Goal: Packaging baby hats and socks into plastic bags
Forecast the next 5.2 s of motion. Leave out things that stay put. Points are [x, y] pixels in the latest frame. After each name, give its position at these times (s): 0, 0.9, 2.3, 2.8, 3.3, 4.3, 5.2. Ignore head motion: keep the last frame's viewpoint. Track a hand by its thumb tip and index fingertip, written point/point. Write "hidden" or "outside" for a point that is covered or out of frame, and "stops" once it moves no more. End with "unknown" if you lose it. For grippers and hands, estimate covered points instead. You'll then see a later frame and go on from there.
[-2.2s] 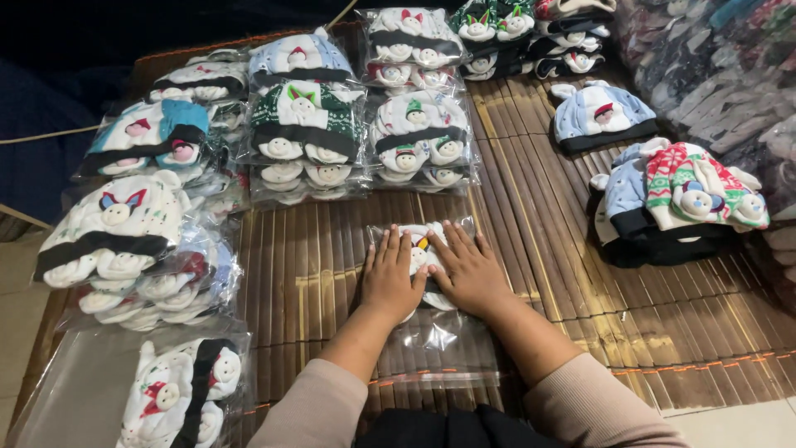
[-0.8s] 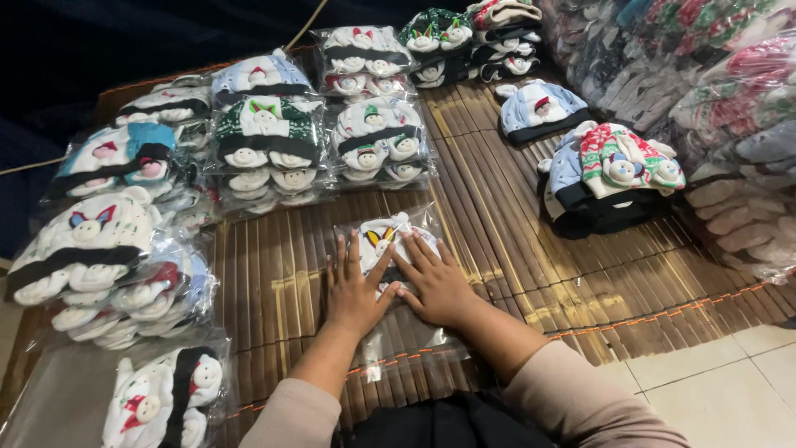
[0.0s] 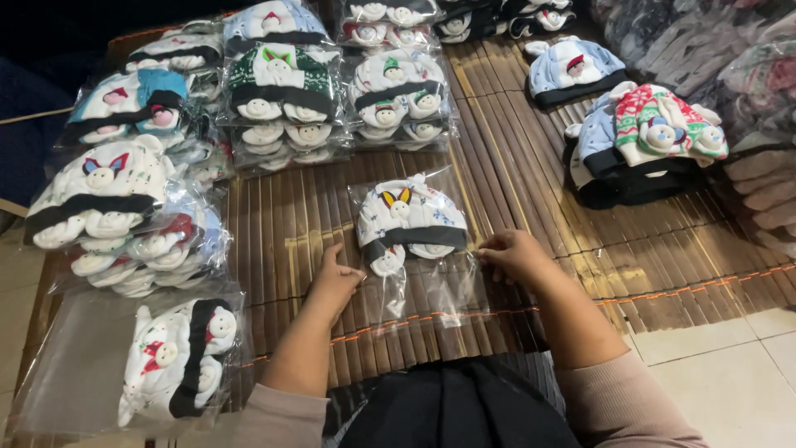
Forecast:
bagged white hat set with yellow-eared bunny: [410, 225] [416, 230] [419, 244] [413, 246] stops
left hand: [360, 273]/[342, 249] [370, 278]/[369, 272] [354, 316]/[364, 279] [348, 275]/[350, 246] [406, 233]/[395, 199] [400, 234]/[390, 204] [402, 236]/[391, 205]
right hand: [481, 256]/[483, 253] [481, 263]/[483, 258] [480, 284]/[489, 282] [465, 234]/[469, 224] [410, 233]/[413, 201] [408, 233]/[410, 203] [408, 235]/[412, 209]

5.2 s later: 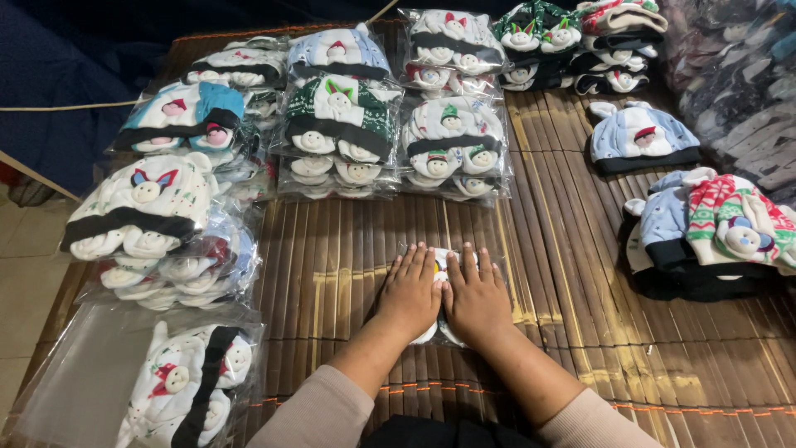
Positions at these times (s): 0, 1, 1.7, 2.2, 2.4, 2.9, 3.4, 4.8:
bagged white hat set with yellow-eared bunny: [443, 294] [444, 297] [442, 296] [440, 296] [446, 303] [451, 305] [455, 307] [516, 112]
left hand: [438, 285]/[431, 250] [442, 291]/[428, 250] [440, 293]/[423, 254] [434, 286]/[413, 256] [424, 294]/[403, 262] [425, 298]/[405, 264] [409, 302]/[409, 308] [394, 312]/[384, 287]
right hand: [445, 286]/[452, 257] [450, 289]/[457, 249] [449, 290]/[456, 256] [451, 291]/[461, 254] [441, 319]/[456, 273] [430, 375]/[433, 297] [441, 361]/[445, 300] [513, 142]/[519, 86]

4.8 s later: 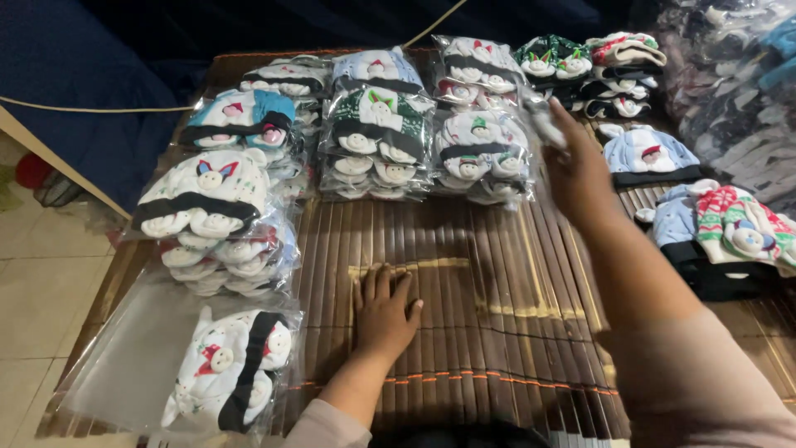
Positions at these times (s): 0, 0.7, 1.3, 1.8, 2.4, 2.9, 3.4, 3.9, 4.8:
bagged white hat set with yellow-eared bunny: [542, 119] [486, 136] stops
red, green and white patterned baby hat: [743, 224] [743, 224] [743, 224] [723, 223] [739, 206] [766, 207] outside [548, 209] [447, 289]
red and green patterned baby socks: [748, 235] [748, 235] [744, 232] [741, 230] hidden hidden hidden hidden [435, 319]
red and green patterned baby socks: [789, 243] [789, 243] hidden hidden hidden hidden hidden hidden [469, 295]
left hand: [419, 302]/[409, 279] [415, 305]/[405, 274] [411, 304]/[401, 274] [406, 302]/[398, 273] [405, 302]/[399, 272] [405, 302]/[399, 271] [406, 302]/[399, 270] [412, 299]/[402, 273] [433, 341]/[447, 300]
right hand: [539, 146]/[549, 96] [461, 180]/[461, 133] [695, 270]/[703, 206] [725, 268]/[720, 218] [773, 237]/[766, 201] [795, 218]/outside outside [565, 206]/[565, 199] [479, 329]/[461, 297]

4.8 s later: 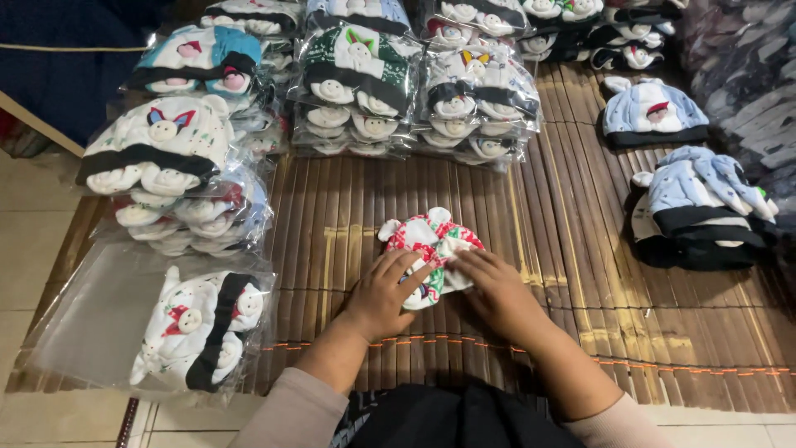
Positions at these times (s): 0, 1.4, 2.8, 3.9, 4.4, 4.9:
red, green and white patterned baby hat: [435, 251] [430, 262] [436, 264] [458, 290] [436, 259] [434, 254]
red and green patterned baby socks: [420, 284] [361, 270] stops
red and green patterned baby socks: [458, 259] [509, 232] stops
left hand: [420, 304]/[435, 264] [385, 303]/[393, 262] [394, 213]/[398, 212] [438, 262]/[432, 248] [409, 218]/[385, 201] [426, 235]/[423, 216]
right hand: [468, 293]/[450, 261] [477, 293]/[453, 265] [466, 310]/[467, 300] [504, 267]/[509, 254] [462, 220]/[469, 194] [443, 249]/[438, 234]

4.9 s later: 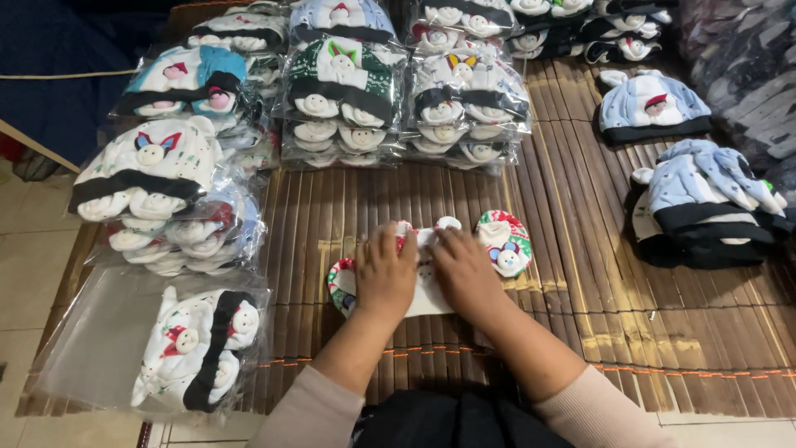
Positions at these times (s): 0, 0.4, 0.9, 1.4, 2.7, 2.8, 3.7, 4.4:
red, green and white patterned baby hat: [425, 270] [423, 268] [435, 268] [434, 269] [442, 250] [438, 250] [453, 256] [429, 259]
red and green patterned baby socks: [346, 285] [346, 285] [346, 285] [346, 285] [346, 285] [346, 285] [353, 283] [458, 248]
red and green patterned baby socks: [504, 243] [504, 243] [508, 232] [500, 236] [468, 274] [475, 278] [470, 299] [470, 299]
left hand: [417, 251]/[412, 232] [416, 275]/[416, 235] [422, 274]/[416, 235] [440, 317]/[445, 281] [438, 259]/[444, 255] [442, 267]/[447, 265] [441, 290]/[444, 276] [430, 297]/[427, 283]
right hand: [434, 264]/[428, 250] [422, 277]/[421, 239] [479, 276]/[469, 240] [503, 272]/[496, 244] [459, 313]/[447, 287] [458, 307]/[445, 283] [355, 314]/[338, 291] [475, 259]/[463, 225]

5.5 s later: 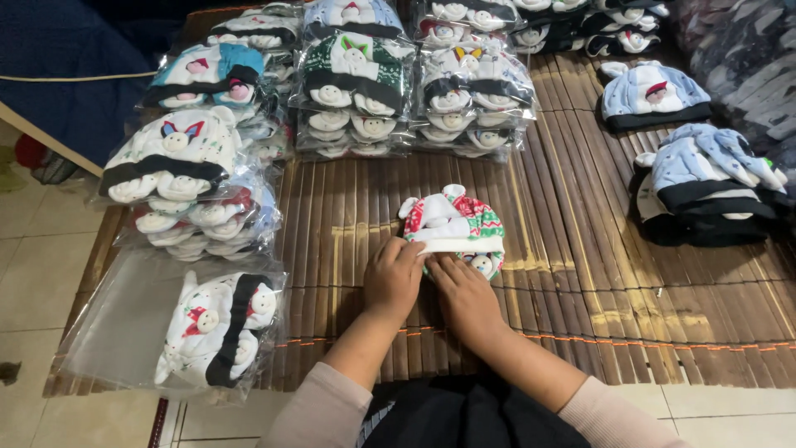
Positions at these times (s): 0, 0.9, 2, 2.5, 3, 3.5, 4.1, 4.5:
left hand: [425, 256]/[422, 248] [414, 281]/[436, 257] [413, 272]/[427, 265] [415, 269]/[421, 252] [419, 267]/[426, 263] [451, 232]/[448, 202] [447, 238]/[444, 203] [446, 240]/[444, 200]
right hand: [440, 285]/[427, 257] [442, 297]/[436, 269] [501, 271]/[491, 254] [500, 271]/[494, 255] [505, 272]/[499, 255] [459, 234]/[462, 199] [449, 236]/[457, 205] [449, 236]/[457, 204]

